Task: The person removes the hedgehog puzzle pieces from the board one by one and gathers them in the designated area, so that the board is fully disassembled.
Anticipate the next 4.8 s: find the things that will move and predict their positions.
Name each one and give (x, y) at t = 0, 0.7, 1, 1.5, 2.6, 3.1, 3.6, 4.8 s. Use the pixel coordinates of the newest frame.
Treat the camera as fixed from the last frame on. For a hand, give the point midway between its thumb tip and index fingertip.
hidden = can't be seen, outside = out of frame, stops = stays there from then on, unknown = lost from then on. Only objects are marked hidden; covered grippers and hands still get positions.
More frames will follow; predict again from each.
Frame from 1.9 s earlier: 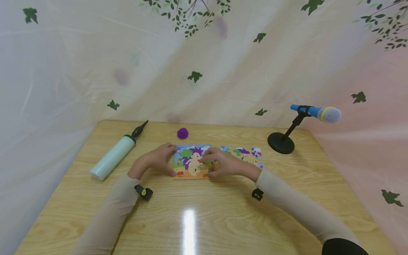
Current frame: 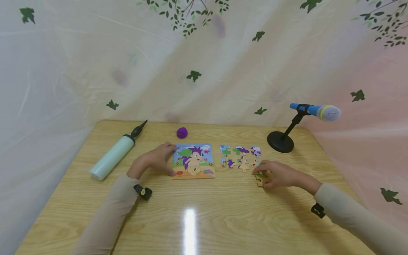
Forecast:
right hand: (258, 180) (258, 180) (249, 176) (210, 172) (190, 171) (189, 172) (188, 173) (193, 172)

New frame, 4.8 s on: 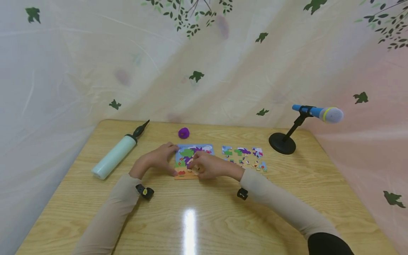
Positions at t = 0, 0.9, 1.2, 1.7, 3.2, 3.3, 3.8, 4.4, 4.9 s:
puzzle piece with hedgehog belly: (196, 169) (227, 171) (240, 175) (246, 180) (248, 180) (248, 180) (247, 179) hidden hidden
right hand: (195, 173) (225, 173) (237, 175) (243, 183) (244, 181) (245, 181) (241, 178) (210, 172) (189, 171)

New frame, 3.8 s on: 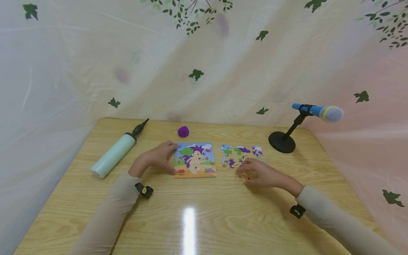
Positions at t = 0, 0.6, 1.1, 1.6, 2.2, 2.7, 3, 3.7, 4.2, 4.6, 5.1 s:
right hand: (241, 177) (209, 171) (188, 170) (182, 170) stops

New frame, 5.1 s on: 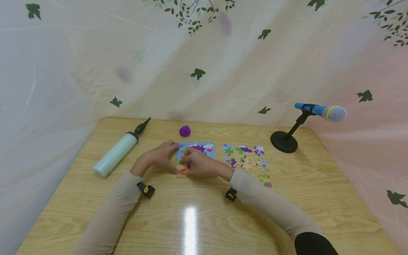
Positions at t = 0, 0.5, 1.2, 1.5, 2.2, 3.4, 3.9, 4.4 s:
puzzle piece with red rock: (184, 169) (188, 167) (210, 167) (219, 170) (231, 174) (233, 177) stops
right hand: (184, 169) (187, 167) (209, 167) (217, 170) (229, 175) (231, 178) stops

